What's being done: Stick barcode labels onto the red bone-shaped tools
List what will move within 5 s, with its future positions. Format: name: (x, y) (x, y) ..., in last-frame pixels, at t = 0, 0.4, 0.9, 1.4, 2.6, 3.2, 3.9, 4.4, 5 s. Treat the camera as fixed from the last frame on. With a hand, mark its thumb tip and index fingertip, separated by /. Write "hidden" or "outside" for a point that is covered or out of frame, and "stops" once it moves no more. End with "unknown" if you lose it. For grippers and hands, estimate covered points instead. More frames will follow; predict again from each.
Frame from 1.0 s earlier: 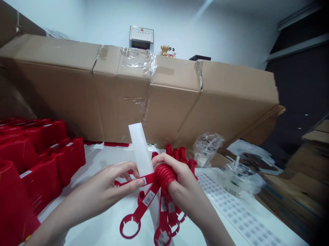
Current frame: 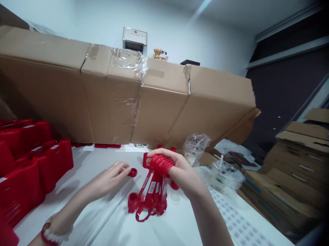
bunch of red bone-shaped tools: (154, 183) (141, 180) (143, 182) (143, 183) (144, 183) (146, 181) (143, 173) (141, 173) (148, 167)
right hand: (154, 165)/(147, 158) (147, 166)/(140, 170) (147, 161)/(148, 168) (148, 166)/(144, 166) (144, 164)/(143, 169) (144, 158)/(148, 163) (155, 157)/(155, 152) (156, 147)/(165, 154) (168, 144)/(176, 160)

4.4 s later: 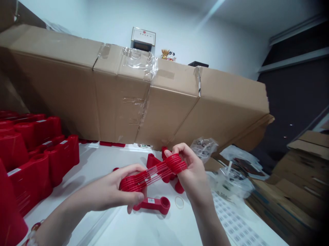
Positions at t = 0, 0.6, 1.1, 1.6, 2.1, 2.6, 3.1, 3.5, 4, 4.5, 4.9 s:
white barcode label strip: (102, 223) (102, 223) (102, 223) (102, 223) (102, 223) (102, 223) (102, 223) (122, 201) (123, 169) (134, 160) (153, 146)
bunch of red bone-shaped tools: (153, 175) (161, 170) (158, 167) (158, 160) (158, 175) (154, 189) (152, 189) stops
left hand: (148, 198)/(150, 184) (151, 181)/(152, 173) (142, 179)/(149, 170) (138, 172)/(145, 166) (149, 184)/(143, 185) (145, 178)/(140, 183) (141, 204)/(138, 198) (122, 200)/(121, 195) (120, 166)/(115, 168) (133, 155)/(124, 160) (137, 173)/(132, 166)
right hand: (166, 150)/(175, 158) (178, 147)/(187, 164) (178, 153)/(181, 154) (179, 172)/(181, 157) (154, 181)/(149, 174) (160, 199)/(162, 202) (155, 204)/(157, 204) (154, 189)/(152, 179) (141, 181)/(140, 181) (126, 170)/(126, 168) (140, 159)/(139, 158)

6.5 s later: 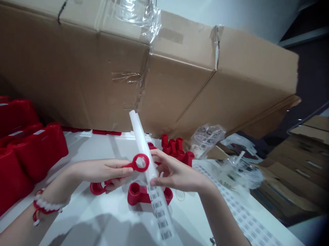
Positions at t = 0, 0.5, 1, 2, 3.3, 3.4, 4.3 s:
white barcode label strip: (150, 174) (129, 178) (158, 150) (161, 152) (152, 160) (152, 160) (148, 156)
bunch of red bone-shaped tools: (121, 174) (118, 174) (140, 146) (143, 145) (142, 146) (141, 146) (140, 143)
left hand: (135, 168)/(120, 175) (134, 169)/(118, 183) (145, 171)/(143, 161) (133, 145)/(132, 155) (135, 144)/(133, 156) (136, 144)/(133, 156) (123, 143)/(88, 118)
right hand: (149, 182)/(143, 158) (134, 159)/(132, 165) (159, 141)/(157, 144) (166, 139)/(162, 143) (163, 140)/(158, 145) (162, 140)/(159, 146) (159, 139)/(155, 142)

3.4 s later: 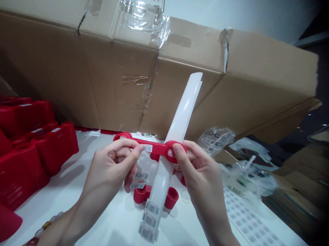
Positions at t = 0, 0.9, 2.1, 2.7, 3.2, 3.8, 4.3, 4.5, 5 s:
white barcode label strip: (169, 154) (164, 153) (175, 171) (174, 176) (173, 177) (173, 177) (173, 177) (173, 177) (169, 175)
bunch of red bone-shaped tools: (150, 146) (148, 143) (152, 161) (151, 167) (153, 171) (153, 171) (153, 171) (153, 171) (152, 168)
left hand: (146, 143)/(144, 155) (135, 143)/(106, 119) (132, 146)/(134, 153) (135, 147)/(123, 139) (147, 155)/(133, 151) (149, 157)/(136, 156) (151, 156)/(137, 156) (150, 156)/(137, 155) (147, 156)/(131, 155)
right hand: (171, 141)/(168, 147) (168, 139)/(164, 143) (178, 148)/(174, 156) (175, 153)/(173, 165) (174, 157)/(171, 170) (175, 156)/(172, 168) (175, 154)/(172, 168) (174, 155)/(170, 168) (173, 154)/(169, 165)

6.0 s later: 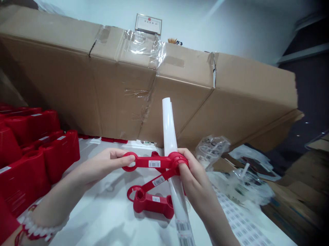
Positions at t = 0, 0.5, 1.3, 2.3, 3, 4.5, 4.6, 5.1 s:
white barcode label strip: (174, 172) (177, 175) (169, 177) (169, 178) (163, 172) (185, 173) (186, 172) (189, 156)
bunch of red bone-shaped tools: (154, 167) (160, 170) (156, 178) (156, 178) (151, 173) (165, 162) (167, 162) (169, 159)
left hand: (139, 156)/(139, 169) (136, 158)/(133, 162) (145, 162)/(137, 157) (146, 163)/(136, 158) (151, 160)/(136, 151) (151, 183)/(143, 178) (168, 212)/(166, 216) (190, 229)/(182, 217)
right hand: (176, 156)/(171, 162) (177, 153)/(173, 160) (170, 158)/(166, 170) (171, 160)/(166, 173) (167, 162)/(161, 168) (186, 153)/(182, 160) (187, 153)/(184, 159) (193, 155)/(187, 156)

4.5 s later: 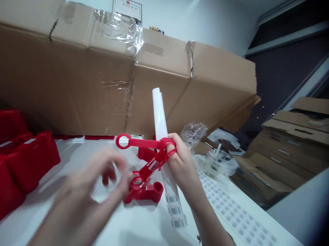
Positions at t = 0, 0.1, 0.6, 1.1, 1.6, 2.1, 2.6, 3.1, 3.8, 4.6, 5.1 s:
white barcode label strip: (166, 159) (167, 158) (168, 143) (165, 139) (165, 149) (163, 152) (154, 168) (153, 169) (151, 168) (149, 164) (156, 152)
bunch of red bone-shaped tools: (148, 152) (149, 151) (151, 148) (148, 148) (147, 149) (144, 150) (139, 168) (138, 169) (138, 169) (135, 166) (139, 160)
left hand: (131, 173)/(124, 169) (149, 197)/(148, 201) (171, 207)/(164, 198) (170, 205)/(164, 196) (172, 206)/(163, 203) (150, 176)/(144, 187) (129, 157)/(124, 167) (127, 153)/(123, 167) (126, 154)/(119, 167) (119, 151)/(109, 138) (114, 146)/(115, 157)
right hand: (166, 141)/(163, 147) (168, 140)/(165, 146) (172, 141)/(167, 143) (169, 142)/(164, 143) (168, 140)/(163, 145) (164, 141)/(160, 146) (154, 147)/(152, 159) (152, 149)/(148, 162) (151, 151)/(148, 164) (147, 147)/(146, 160) (158, 141)/(154, 153)

